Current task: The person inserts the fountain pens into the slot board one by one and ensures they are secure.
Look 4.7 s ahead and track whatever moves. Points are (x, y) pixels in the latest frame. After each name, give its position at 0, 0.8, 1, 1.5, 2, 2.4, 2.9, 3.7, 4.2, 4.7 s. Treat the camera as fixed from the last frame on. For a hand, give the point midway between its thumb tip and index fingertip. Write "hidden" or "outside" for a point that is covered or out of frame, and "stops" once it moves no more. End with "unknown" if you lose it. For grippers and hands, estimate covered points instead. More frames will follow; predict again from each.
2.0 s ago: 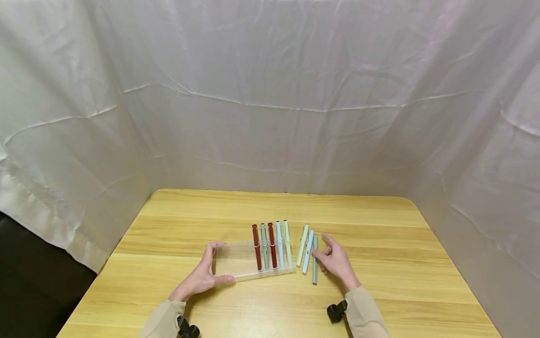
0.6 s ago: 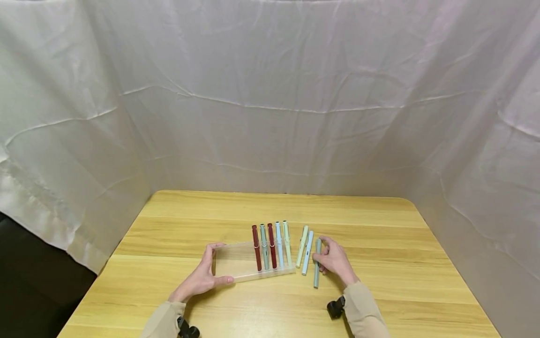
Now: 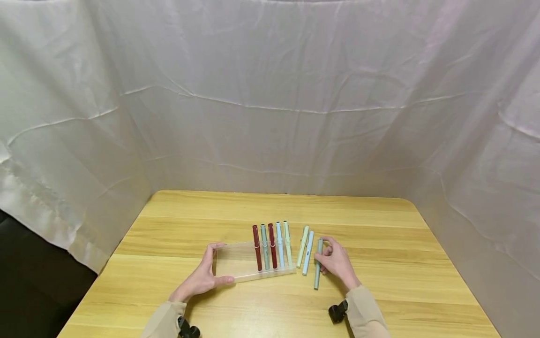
gray-green fountain pen: (318, 264) (319, 260) (317, 258) (315, 250) (307, 244) (296, 242) (280, 244) (262, 250) (257, 251) (254, 253)
right hand: (320, 246) (322, 242) (322, 240) (320, 232) (312, 229) (300, 227) (284, 230) (263, 239) (259, 240) (254, 243)

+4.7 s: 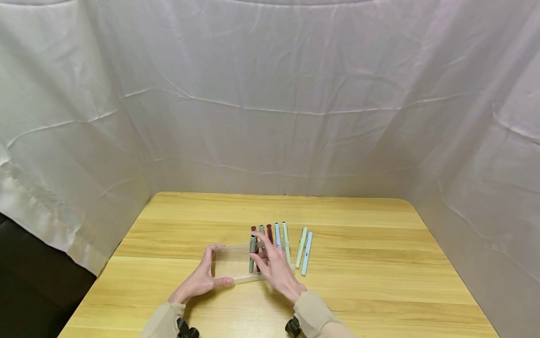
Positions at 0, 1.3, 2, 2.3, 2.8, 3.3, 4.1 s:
right hand: (253, 244) (248, 244) (245, 242) (246, 239) (247, 238) (248, 237) (295, 235)

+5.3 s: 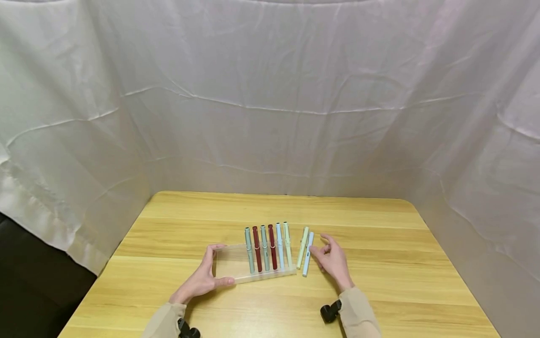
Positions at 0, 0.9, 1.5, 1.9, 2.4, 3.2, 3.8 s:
light blue fountain pen: (308, 253) (312, 256) (314, 259) stops

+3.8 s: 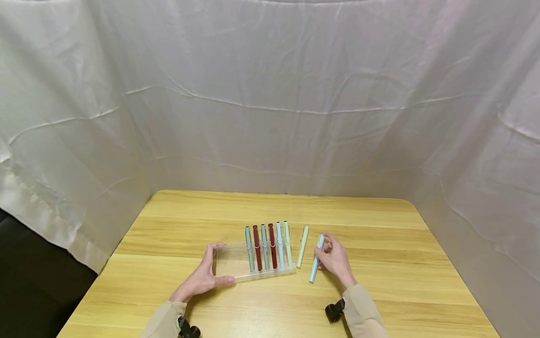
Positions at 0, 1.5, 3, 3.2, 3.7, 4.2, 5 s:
light blue fountain pen: (316, 258) (311, 244) (277, 238) (271, 240) (259, 243) (249, 247) (244, 250)
right hand: (321, 241) (315, 228) (279, 225) (273, 227) (260, 230) (250, 234) (245, 239)

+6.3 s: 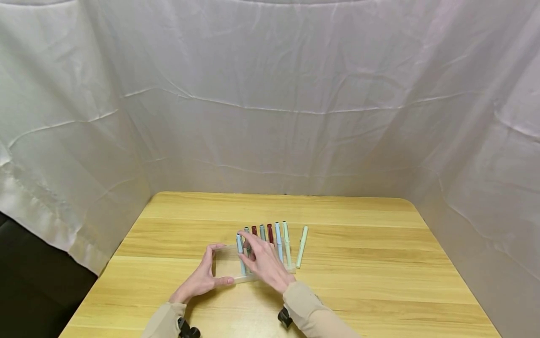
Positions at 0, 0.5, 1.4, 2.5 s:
right hand: (240, 243) (240, 240) (240, 238) (273, 234)

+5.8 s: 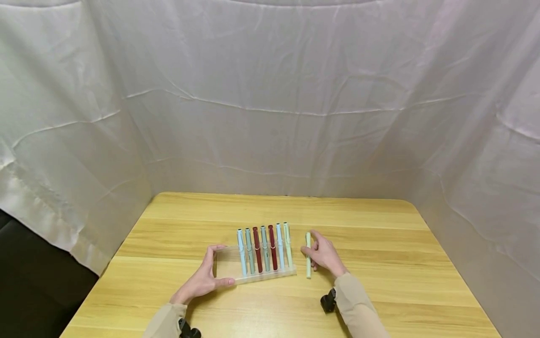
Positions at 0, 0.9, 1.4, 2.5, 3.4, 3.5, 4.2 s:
pale green fountain pen: (308, 255) (308, 259) (308, 259) (307, 258) (299, 249) (296, 248) (273, 246)
right hand: (308, 239) (308, 242) (309, 243) (309, 240) (302, 232) (299, 232) (277, 232)

